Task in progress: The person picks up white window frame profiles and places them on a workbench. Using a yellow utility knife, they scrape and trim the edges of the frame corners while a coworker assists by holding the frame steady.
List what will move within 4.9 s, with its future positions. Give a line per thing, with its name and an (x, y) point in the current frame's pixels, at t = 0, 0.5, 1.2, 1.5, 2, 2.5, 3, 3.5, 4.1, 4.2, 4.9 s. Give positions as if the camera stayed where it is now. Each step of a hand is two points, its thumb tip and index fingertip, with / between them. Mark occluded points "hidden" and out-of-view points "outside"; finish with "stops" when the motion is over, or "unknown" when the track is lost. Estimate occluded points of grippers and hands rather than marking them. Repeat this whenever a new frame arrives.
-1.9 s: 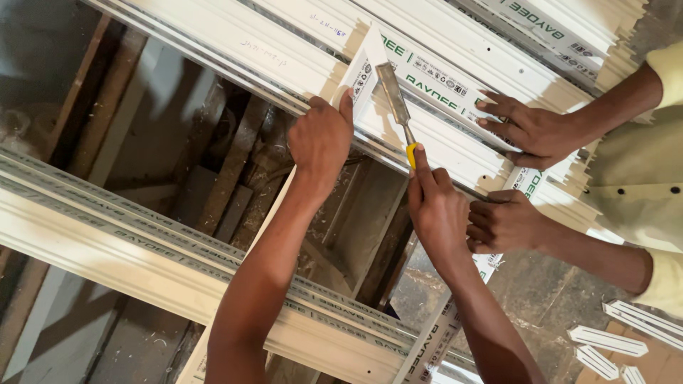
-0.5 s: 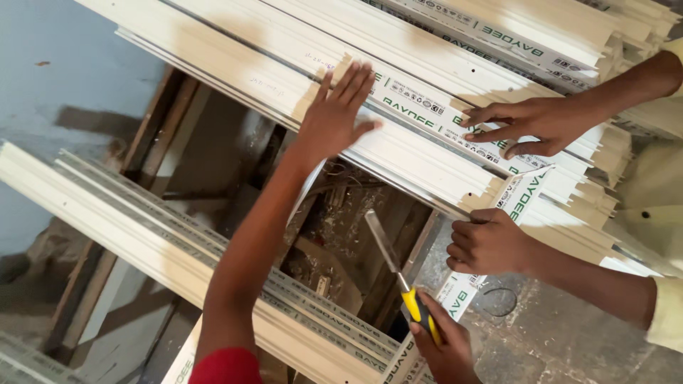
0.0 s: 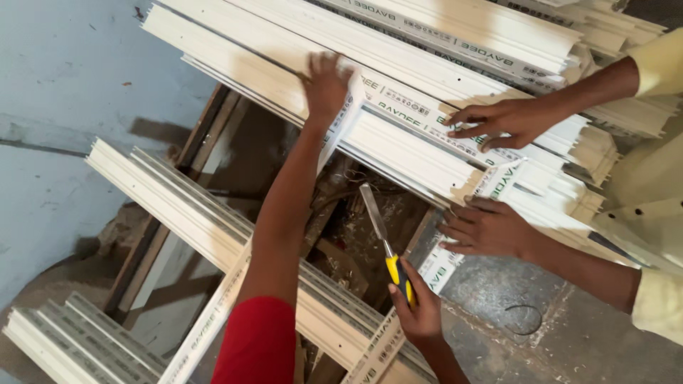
yellow-handled chisel: (390, 253) (422, 281) (375, 268) outside outside (444, 254) (306, 328) (225, 369) (158, 365) (160, 360) (144, 339)
white rectangular window frame: (331, 256) (317, 278) (162, 341) (240, 288) (296, 274) (305, 269) (259, 285) (239, 335) (232, 336) (228, 341) (226, 343)
left hand: (348, 79)/(332, 51) (276, 212)/(259, 211) (121, 301)/(26, 284) (298, 322)/(292, 300) (306, 377)/(280, 351) outside outside outside outside outside (180, 355)/(142, 373)
right hand: (396, 290)/(406, 264) (423, 310)/(426, 295) (371, 285)/(361, 265) outside/(407, 374) outside (441, 275)/(452, 276) (323, 343)/(310, 320) (243, 378)/(236, 356) (179, 375)/(170, 354) (178, 370)/(172, 350) (165, 355)/(163, 333)

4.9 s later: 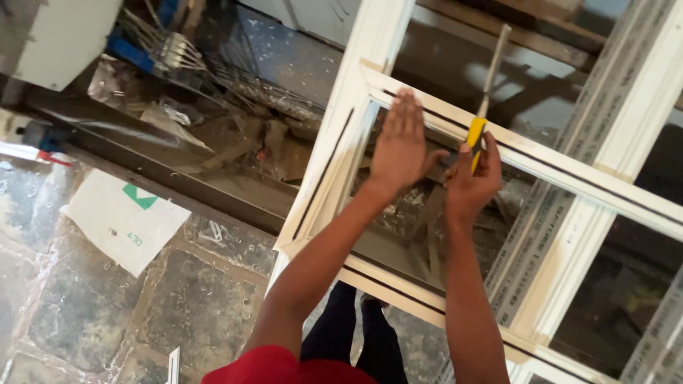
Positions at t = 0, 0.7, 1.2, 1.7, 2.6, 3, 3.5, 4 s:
yellow-handled chisel: (482, 111) (409, 148) (398, 155) (394, 155) (387, 131) (303, 95) (403, 158) (393, 152)
white rectangular window frame: (502, 235) (486, 226) (485, 231) (480, 224) (482, 225) (478, 227) (471, 231) (468, 232)
left hand: (447, 152)/(417, 99) (338, 88)/(326, 92) (343, 86)/(332, 102) (345, 96)/(335, 104) (349, 96)/(343, 110) (342, 81)/(340, 74) (337, 94)/(333, 106) (341, 93)/(338, 106)
right hand: (465, 145)/(483, 130) (415, 177)/(424, 155) (405, 185)/(407, 165) (397, 188)/(399, 167) (392, 166)/(393, 144) (315, 128)/(319, 107) (406, 188)/(408, 170) (397, 190)/(397, 167)

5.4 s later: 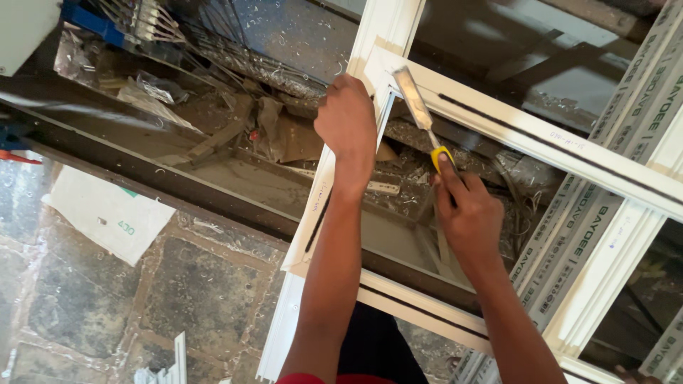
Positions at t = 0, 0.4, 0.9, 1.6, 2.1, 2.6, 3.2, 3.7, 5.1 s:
yellow-handled chisel: (434, 142) (426, 141) (422, 138) (415, 131) (406, 139) (418, 133) (406, 70) (560, 308) outside
white rectangular window frame: (502, 233) (505, 229) (507, 228) (506, 235) (514, 242) (514, 240) (517, 245) (547, 258) (668, 300)
left hand: (344, 77)/(344, 95) (344, 79)/(345, 94) (345, 77)/(346, 94) (344, 86)/(344, 96) (350, 70)/(351, 95) (351, 72)/(352, 95) (348, 71)/(348, 95) (377, 79)/(348, 97) outside
right hand: (434, 173)/(438, 152) (430, 176)/(432, 152) (427, 178)/(428, 156) (415, 159)/(416, 132) (413, 178)/(416, 154) (425, 171)/(426, 147) (418, 110)/(428, 86) (551, 324)/(566, 306) outside

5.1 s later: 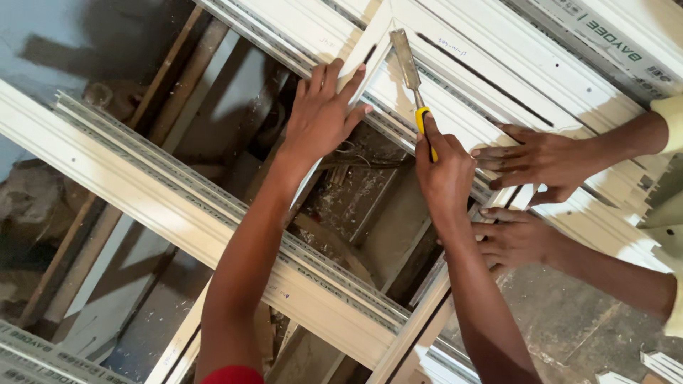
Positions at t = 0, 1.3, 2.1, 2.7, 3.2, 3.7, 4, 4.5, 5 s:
yellow-handled chisel: (418, 101) (407, 101) (434, 123) (433, 120) (431, 106) (387, 88) (444, 119) (440, 117) (407, 64)
white rectangular window frame: (357, 229) (359, 215) (374, 216) (373, 221) (375, 217) (373, 220) (377, 220) stops
left hand: (367, 107)/(359, 64) (345, 118)/(347, 56) (367, 137)/(373, 77) (368, 137)/(374, 77) (366, 141)/(373, 79) (374, 144)/(383, 82) (370, 143)/(380, 83) stops
right hand: (422, 135)/(429, 114) (405, 142)/(414, 120) (435, 158)/(445, 138) (430, 154)/(441, 133) (429, 143)/(439, 121) (398, 116)/(404, 94) (442, 155)/(453, 136) (437, 151)/(447, 129) (410, 98)/(417, 72)

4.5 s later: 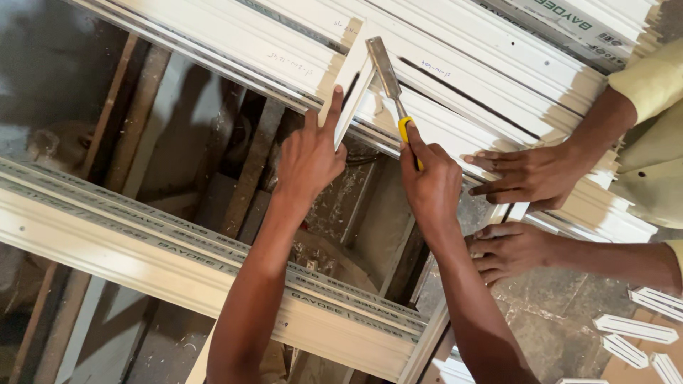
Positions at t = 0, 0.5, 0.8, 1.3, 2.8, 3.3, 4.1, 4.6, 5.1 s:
yellow-handled chisel: (401, 111) (356, 63) (404, 113) (388, 73) (356, 87) (446, 304) (467, 296) (514, 317) (526, 353)
white rectangular window frame: (357, 229) (359, 228) (356, 228) (355, 226) (361, 233) (351, 269) (315, 296) outside (236, 358)
left hand: (338, 148)/(335, 86) (333, 150)/(334, 83) (336, 146)/(333, 84) (338, 147)/(334, 84) (345, 144)/(341, 84) (336, 131)/(355, 76) (265, 264)/(232, 249) outside unknown
right hand: (405, 145)/(410, 122) (367, 98)/(368, 70) (405, 147)/(411, 123) (394, 107)/(400, 84) (368, 127)/(373, 100) (460, 345)/(465, 314) (473, 341)/(466, 327) (516, 374)/(507, 353) outside

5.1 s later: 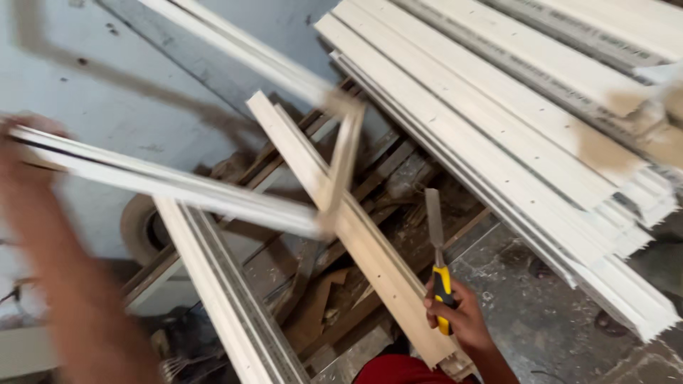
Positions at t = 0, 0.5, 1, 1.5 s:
yellow-handled chisel: (440, 261) (456, 276) (408, 261) (295, 278)
white rectangular window frame: (306, 187) (341, 208) (353, 206) (326, 219)
right hand: (426, 303)/(428, 291) (447, 310)/(449, 304) (406, 290)/(406, 283) (310, 286)/(306, 269)

